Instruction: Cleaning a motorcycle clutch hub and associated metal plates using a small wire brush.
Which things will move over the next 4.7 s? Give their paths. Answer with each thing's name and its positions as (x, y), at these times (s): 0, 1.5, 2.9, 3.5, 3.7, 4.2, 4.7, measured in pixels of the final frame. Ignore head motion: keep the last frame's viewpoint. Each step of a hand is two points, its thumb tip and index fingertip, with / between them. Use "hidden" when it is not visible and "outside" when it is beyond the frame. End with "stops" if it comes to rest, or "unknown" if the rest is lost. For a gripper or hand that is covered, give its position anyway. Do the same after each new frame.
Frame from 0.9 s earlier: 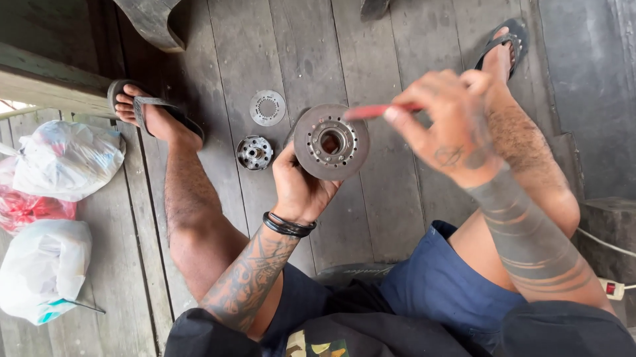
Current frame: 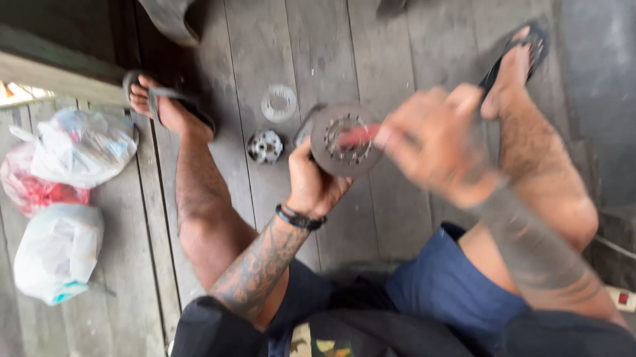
round metal clutch hub with brown disc: (347, 139) (359, 148) (343, 147) (353, 146) (353, 150) (355, 151) (357, 142)
small red wire brush: (370, 134) (382, 108) (342, 167) (340, 175) (377, 119) (377, 110) (347, 171)
left hand: (320, 132)/(346, 118) (330, 142)/(349, 135) (319, 139)/(340, 133) (339, 153)/(354, 140) (328, 145)/(352, 141) (330, 144)/(353, 143) (330, 144)/(355, 135)
right hand: (381, 132)/(390, 134) (404, 107)/(400, 105) (361, 145)/(369, 145) (364, 149)/(367, 151) (383, 121)/(389, 129) (391, 112)/(399, 112) (368, 143)/(372, 146)

